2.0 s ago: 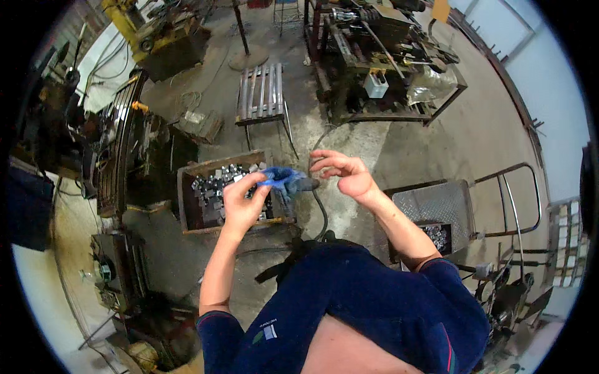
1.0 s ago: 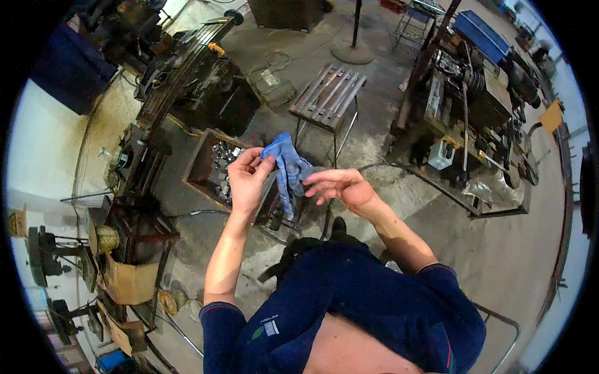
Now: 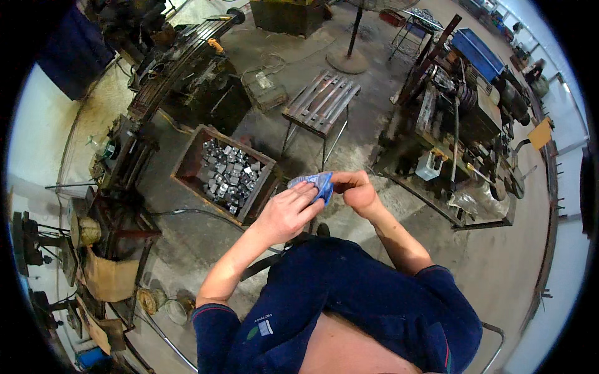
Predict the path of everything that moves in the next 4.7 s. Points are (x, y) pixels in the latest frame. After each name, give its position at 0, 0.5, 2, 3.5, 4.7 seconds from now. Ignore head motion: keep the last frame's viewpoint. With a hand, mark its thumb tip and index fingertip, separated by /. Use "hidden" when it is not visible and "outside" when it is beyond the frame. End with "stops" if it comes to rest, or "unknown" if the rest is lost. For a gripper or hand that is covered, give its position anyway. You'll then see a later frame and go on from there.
left hand: (310, 211)/(320, 200) (314, 179)/(320, 155) (318, 196)/(313, 183) (332, 193)/(337, 183) (338, 178)/(337, 171)
right hand: (341, 197)/(323, 181) (392, 154)/(369, 152) (330, 220)/(331, 207) (343, 172)/(339, 181) (339, 120)/(323, 118)

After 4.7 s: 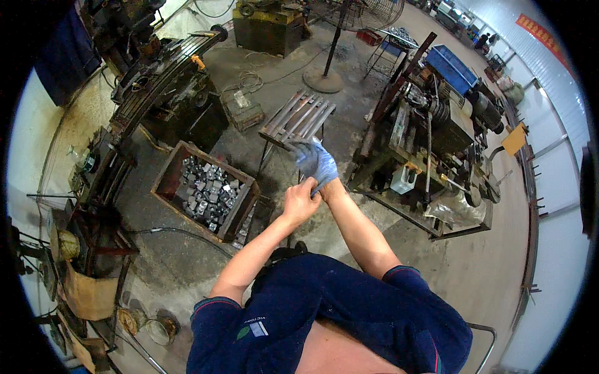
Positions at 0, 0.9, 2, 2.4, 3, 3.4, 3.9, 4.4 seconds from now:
left hand: (316, 194)/(315, 187) (301, 185)/(300, 179) (320, 118)/(317, 114) (322, 112)/(318, 114) (260, 132)/(258, 131) (233, 178)/(225, 181) (235, 176)/(227, 177) (206, 136)/(199, 137)
right hand: (316, 137)/(301, 136) (289, 165)/(300, 159) (316, 81)/(301, 85) (313, 62)/(291, 65) (302, 92)/(294, 101) (316, 119)/(317, 126) (277, 115)/(280, 114) (281, 117)/(280, 114)

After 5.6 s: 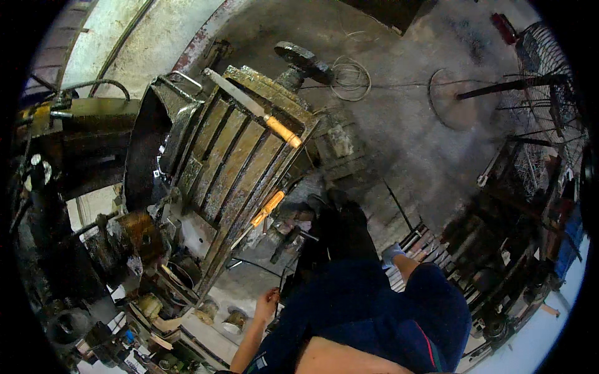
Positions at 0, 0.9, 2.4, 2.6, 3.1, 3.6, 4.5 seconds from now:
slatted metal stool: (421, 254) (387, 220) hidden hidden hidden (393, 216) (399, 215)
left hand: (279, 296)/(280, 292) (297, 293)/(298, 289) (357, 308)/(356, 304) (370, 292)/(369, 288) (348, 318)/(348, 314) (342, 303)/(342, 298) (344, 290)/(345, 288)
right hand: (383, 263)/(387, 258) (367, 192)/(375, 186) (367, 188)/(373, 187) (367, 192)/(373, 191) (373, 199)/(376, 199) (398, 198)/(398, 195) (380, 202)/(381, 205)

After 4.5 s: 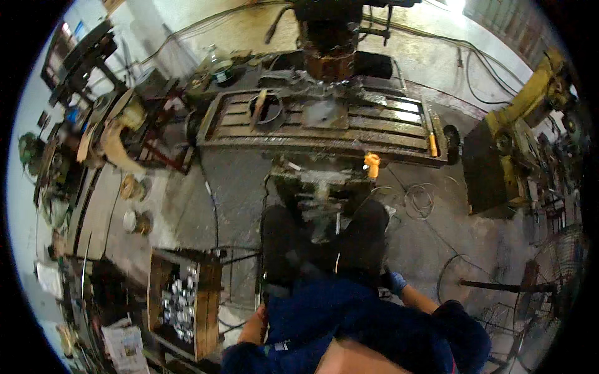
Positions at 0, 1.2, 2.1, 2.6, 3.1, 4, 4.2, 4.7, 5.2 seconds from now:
small metal block: hidden hidden (181, 283) (267, 178) (295, 193) (284, 211) (291, 200) (322, 148) (321, 125)
yellow-handled screwdriver: (372, 161) (372, 161) (372, 161) (372, 161) (367, 164) (347, 127) (357, 122) (368, 176) (369, 150)
left hand: (273, 305)/(272, 306) (237, 274)/(237, 266) (182, 278)/(176, 277) (264, 180)/(261, 174) (283, 195)/(279, 192) (286, 202)/(285, 201) (291, 194)/(290, 193) (311, 150)/(310, 149) (315, 132)/(313, 127)
right hand: (380, 271)/(375, 276) (392, 254)/(379, 263) (416, 242)/(405, 249) (433, 206)/(423, 208) (359, 177)/(361, 173) (352, 145)/(370, 142) (359, 142)/(376, 139) (376, 197)/(391, 193) (366, 165)/(367, 161)

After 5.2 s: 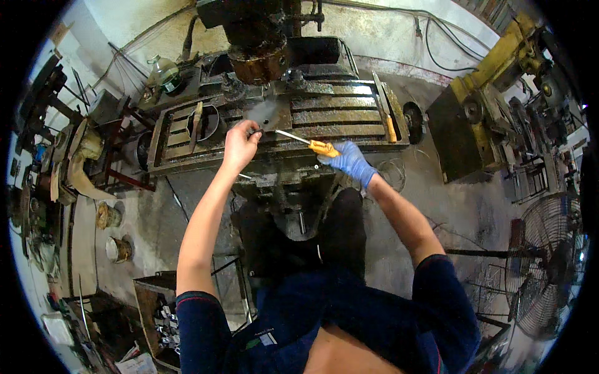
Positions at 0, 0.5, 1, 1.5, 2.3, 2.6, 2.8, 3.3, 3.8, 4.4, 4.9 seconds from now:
small metal block: (255, 134) (261, 103) (262, 94) stops
yellow-handled screwdriver: (316, 146) (318, 160) stops
wooden-handled brush: (196, 124) (196, 124) (196, 124) (196, 124) (196, 124) (196, 124) (196, 124) (192, 127) (193, 135) (178, 157) (232, 113)
left hand: (257, 136)/(254, 131) (264, 109)/(263, 104) (267, 101)/(261, 95) (265, 101)/(259, 95) (268, 104)/(255, 109) (266, 101)/(254, 107) (255, 108)/(248, 103) (198, 147)/(190, 128) (188, 149)/(192, 138) (169, 176)/(172, 163) (220, 125)/(224, 119)
right hand: (317, 160)/(320, 154) (347, 186)/(350, 181) (396, 152)/(398, 145) unknown

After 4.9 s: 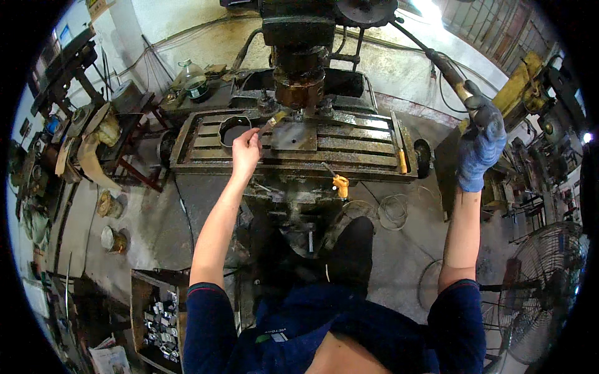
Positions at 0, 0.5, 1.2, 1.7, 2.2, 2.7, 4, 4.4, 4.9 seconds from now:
yellow-handled screwdriver: (340, 181) (340, 181) (340, 181) (340, 181) (340, 181) (340, 181) (340, 181) (341, 181) (344, 169)
wooden-handled brush: (268, 125) (282, 123) (238, 127) (275, 133) (285, 129) (291, 126) (229, 117) (235, 127) (232, 134)
drill press feed lever: (451, 74) (446, 78) (435, 85) (433, 88) (440, 82) (454, 71) (476, 13) stops
left hand: (256, 134)/(260, 129) (275, 127)/(275, 122) (229, 138)/(232, 132) (261, 144)/(265, 137) (272, 143)/(273, 137) (279, 139)/(279, 132) (225, 134)/(224, 124) (236, 146)/(231, 133) (179, 188)/(176, 182)
right hand: (492, 116)/(477, 100) (490, 123)/(474, 127) (474, 142)/(457, 147) (466, 143)/(452, 149) (478, 131)/(464, 134) (498, 116)/(487, 94) (378, 191)/(378, 184) (335, 193)/(337, 189) (344, 190)/(359, 167)

